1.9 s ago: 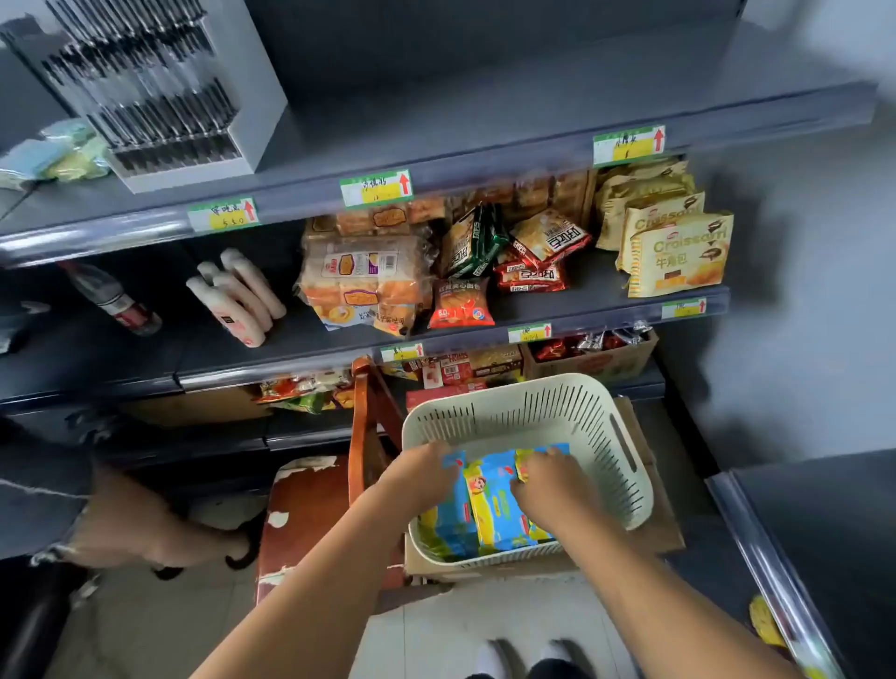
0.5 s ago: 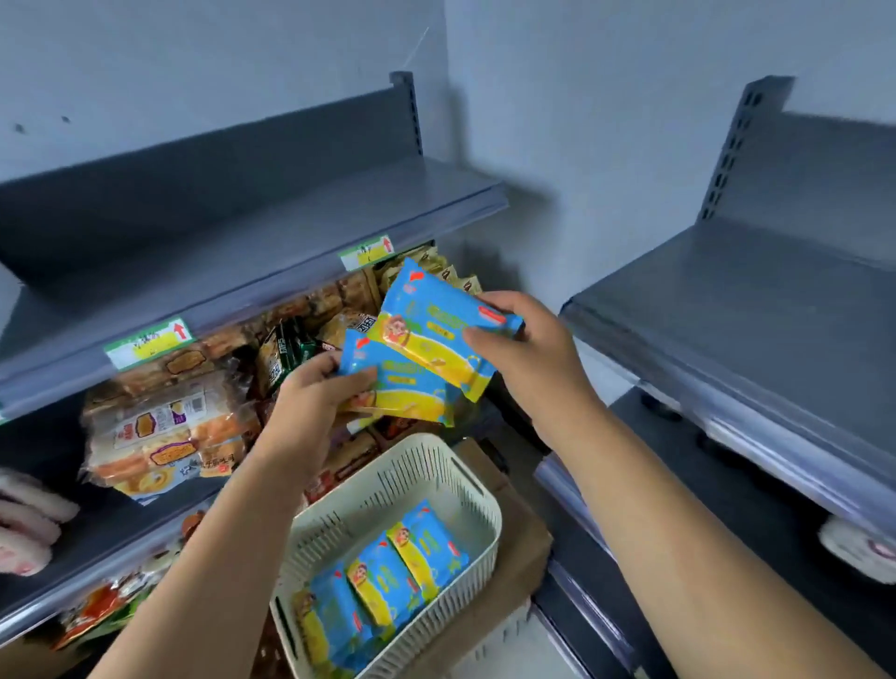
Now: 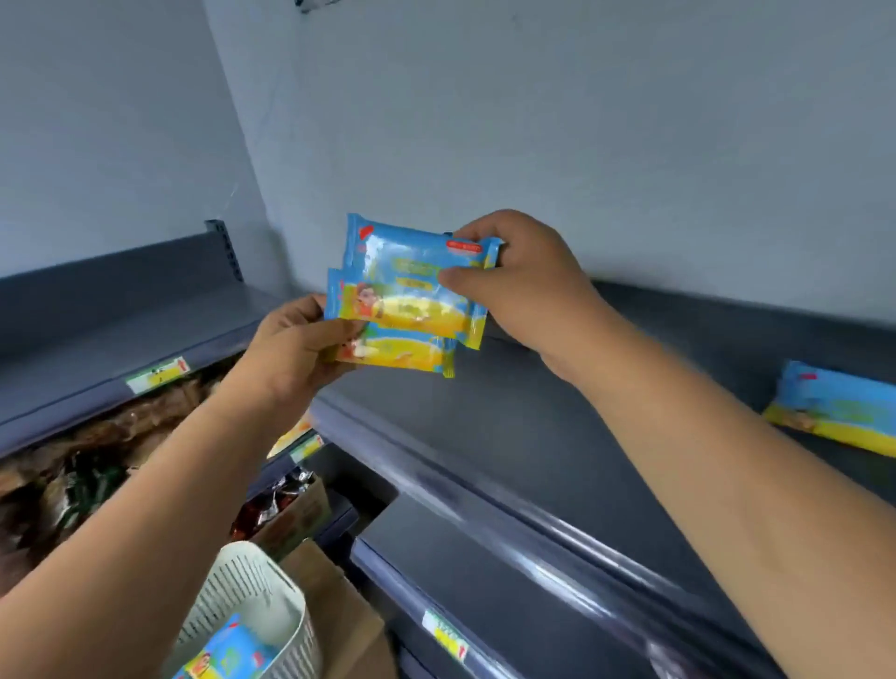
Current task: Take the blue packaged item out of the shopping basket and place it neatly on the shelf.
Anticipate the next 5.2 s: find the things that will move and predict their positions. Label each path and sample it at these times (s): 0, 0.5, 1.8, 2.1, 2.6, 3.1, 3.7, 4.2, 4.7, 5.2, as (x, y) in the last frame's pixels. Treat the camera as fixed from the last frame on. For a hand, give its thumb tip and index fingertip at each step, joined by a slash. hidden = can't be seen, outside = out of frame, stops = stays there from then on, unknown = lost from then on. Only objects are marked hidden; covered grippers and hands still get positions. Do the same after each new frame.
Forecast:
blue and yellow wipes pack: (413, 280) outside outside outside outside stops
blue and yellow wipes pack: (392, 347) (808, 375) outside outside outside outside stops
left hand: (362, 329)/(366, 314) (766, 376)/(734, 349) (864, 453)/(850, 421) (889, 426)/(852, 401) (857, 414)/(826, 395) (893, 369)/(813, 330) (600, 325)/(545, 275) (224, 456)/(174, 427) (89, 607)/(52, 586) outside
right hand: (447, 274)/(453, 248) outside outside outside outside outside (636, 339)/(660, 266) (249, 441)/(272, 370) (108, 586)/(155, 516) (243, 623)/(248, 632)

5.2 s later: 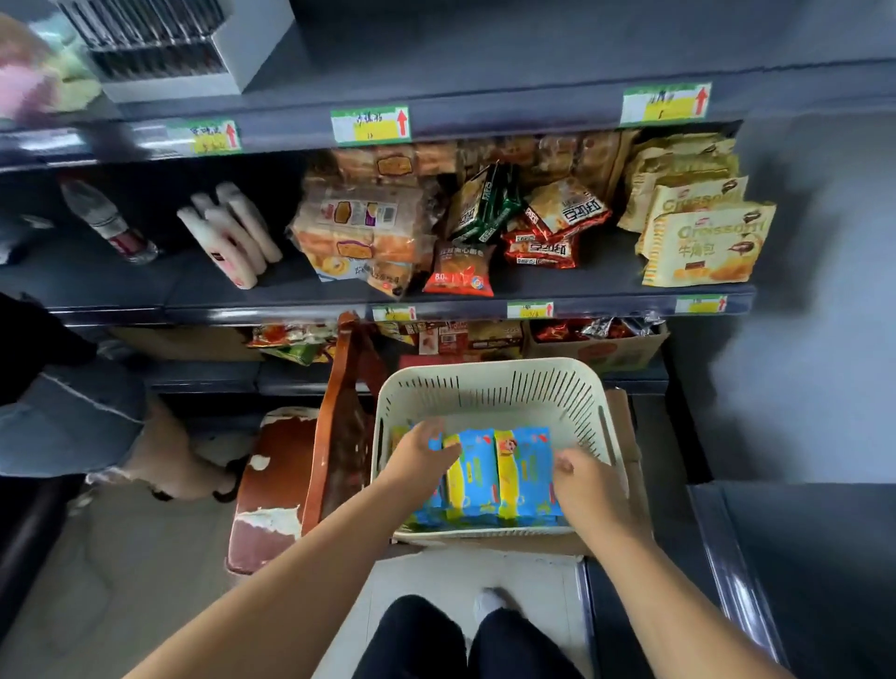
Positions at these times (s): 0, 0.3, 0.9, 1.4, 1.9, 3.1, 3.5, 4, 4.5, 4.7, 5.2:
blue and yellow wipes pack: (525, 473) (516, 461) (511, 449) (534, 274) outside hidden hidden hidden hidden hidden hidden
blue and yellow wipes pack: (424, 493) (422, 489) (414, 478) (428, 287) (677, 275) hidden hidden hidden hidden hidden hidden
left hand: (456, 447)/(447, 428) (430, 452)/(437, 422) (414, 454)/(423, 421) (439, 280)/(429, 279) (640, 212)/(668, 188) unknown
right hand: (558, 469)/(554, 474) (511, 476)/(535, 471) (517, 451)/(529, 435) (583, 280)/(586, 263) outside unknown

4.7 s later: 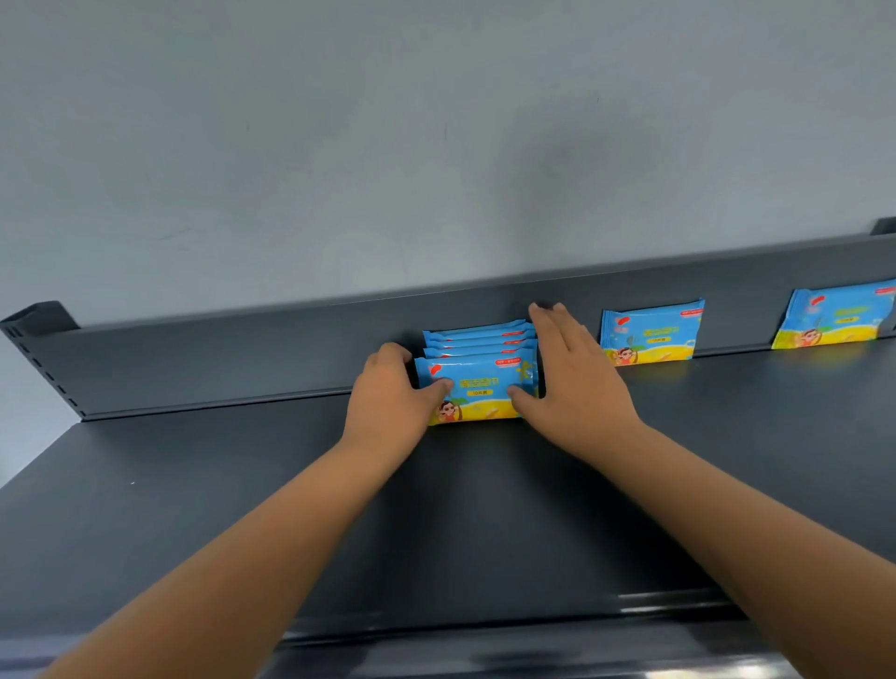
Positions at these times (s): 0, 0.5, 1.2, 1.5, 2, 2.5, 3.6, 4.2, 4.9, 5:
blue and yellow wipes pack: (479, 388) (505, 367) stops
blue and yellow wipes pack: hidden hidden hidden outside outside outside outside outside (423, 316) (468, 312)
blue and yellow wipes pack: hidden hidden hidden hidden hidden outside outside outside (473, 399) (493, 396)
left hand: (448, 381)/(413, 357) (333, 359)/(287, 326) outside unknown
right hand: (511, 384)/(538, 305) (372, 367)/(385, 305) outside outside outside outside outside outside (496, 302)/(460, 278) (531, 304)/(500, 283)

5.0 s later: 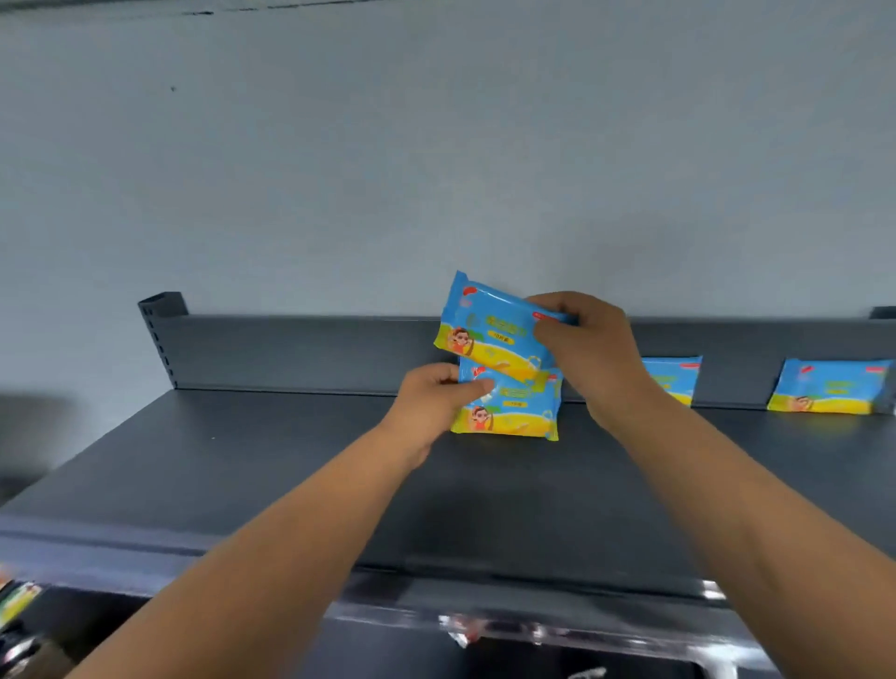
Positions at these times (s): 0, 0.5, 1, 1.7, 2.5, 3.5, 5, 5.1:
blue and yellow wipes pack: (497, 329) (501, 352) (511, 418) (508, 423) (536, 406) stops
blue and yellow wipes pack: (510, 406) (499, 413) (464, 392) (504, 386) hidden hidden hidden hidden
left hand: (490, 390)/(484, 387) (468, 398)/(453, 400) (479, 434)/(455, 397) (484, 419)/(467, 395) (428, 364)/(414, 328) outside outside outside
right hand: (545, 332)/(523, 313) (539, 348)/(519, 321) (542, 401)/(522, 378) (530, 408)/(540, 397) (443, 365)/(439, 322) outside outside outside

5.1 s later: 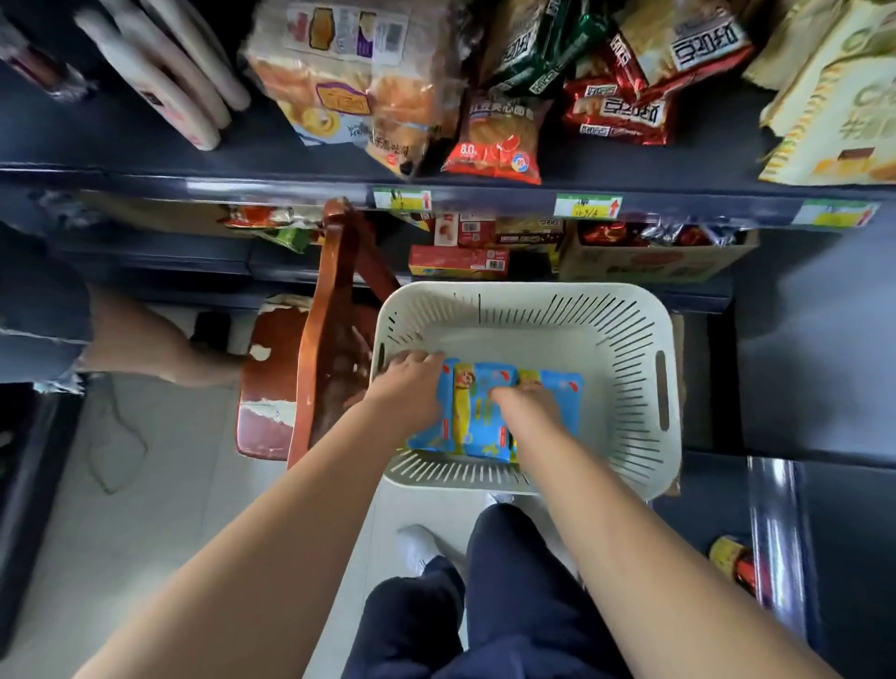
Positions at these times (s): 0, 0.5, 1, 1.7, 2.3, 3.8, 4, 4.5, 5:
blue and yellow wipes pack: (484, 410) (483, 403) (672, 400) hidden hidden hidden hidden hidden hidden
blue and yellow wipes pack: (431, 413) (434, 415) (502, 367) hidden hidden hidden hidden hidden hidden
left hand: (435, 409)/(438, 356) (429, 386)/(433, 370) (493, 306)/(472, 292) unknown
right hand: (495, 399)/(498, 402) (499, 418)/(495, 387) (708, 422)/(716, 383) unknown

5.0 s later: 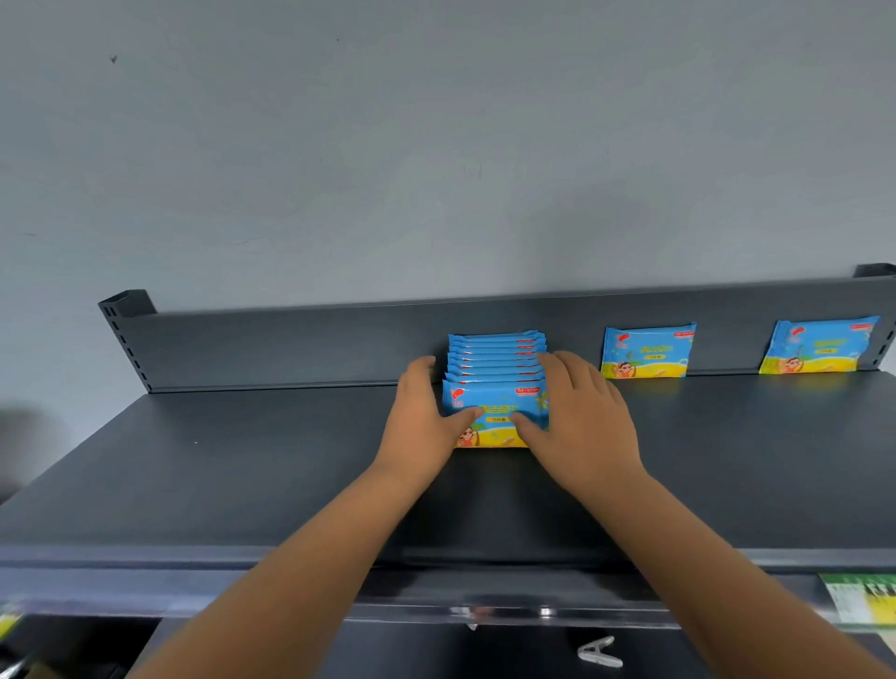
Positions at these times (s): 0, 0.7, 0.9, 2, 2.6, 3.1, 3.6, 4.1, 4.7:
blue and yellow wipes pack: (494, 416) (432, 466) stops
blue and yellow wipes pack: hidden hidden outside outside outside outside outside outside (379, 366)
blue and yellow wipes pack: hidden hidden outside outside outside outside outside outside (365, 456)
left hand: (477, 412)/(437, 360) (252, 470)/(190, 432) (34, 620)/outside outside outside outside outside outside (340, 448)/(334, 436)
right hand: (517, 414)/(544, 360) (277, 458)/(291, 395) (61, 591)/(91, 499) outside outside outside outside outside (435, 363)/(419, 339)

